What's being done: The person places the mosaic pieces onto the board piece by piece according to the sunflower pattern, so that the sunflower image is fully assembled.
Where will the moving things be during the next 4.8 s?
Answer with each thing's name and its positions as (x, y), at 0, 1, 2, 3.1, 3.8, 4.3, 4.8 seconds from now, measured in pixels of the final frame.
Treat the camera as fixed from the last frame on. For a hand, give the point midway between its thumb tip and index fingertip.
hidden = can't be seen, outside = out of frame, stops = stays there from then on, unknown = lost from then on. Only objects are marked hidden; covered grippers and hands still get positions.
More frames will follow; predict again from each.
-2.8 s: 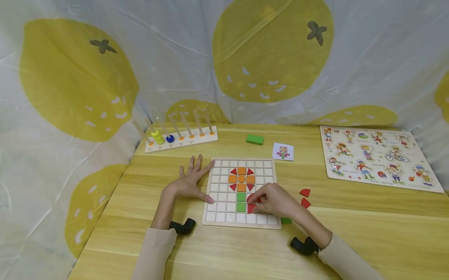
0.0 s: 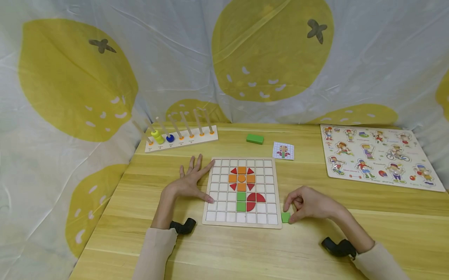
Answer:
green square tile: (286, 217) (256, 209) (241, 217) stops
red quarter-circle tile: (306, 192) (306, 192) (306, 192) (306, 193) (301, 191) (298, 189) (246, 192)
right hand: (285, 217) (255, 212) (237, 220) (302, 196) (297, 194) (292, 191) (241, 196)

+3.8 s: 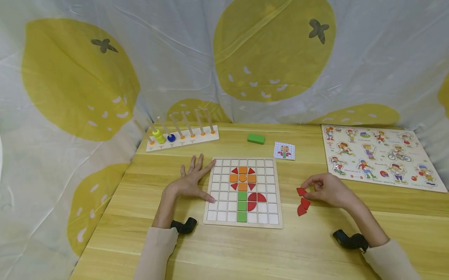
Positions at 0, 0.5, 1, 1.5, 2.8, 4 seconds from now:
red quarter-circle tile: (302, 191) (299, 189) (247, 192) (232, 196) stops
right hand: (298, 194) (293, 191) (242, 195) (228, 197) (245, 191) (296, 200)

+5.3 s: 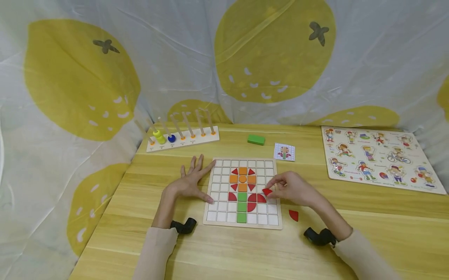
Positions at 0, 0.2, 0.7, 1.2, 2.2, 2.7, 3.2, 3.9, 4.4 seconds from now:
red quarter-circle tile: (267, 191) (238, 195) (223, 196) stops
red quarter-circle tile: (294, 215) (294, 215) (294, 215) (294, 215) (294, 215) (294, 215) (294, 215) (291, 208) (249, 206)
right hand: (262, 195) (233, 198) (219, 200) (219, 199) (219, 197) (234, 194) (287, 209) (289, 211) (247, 208)

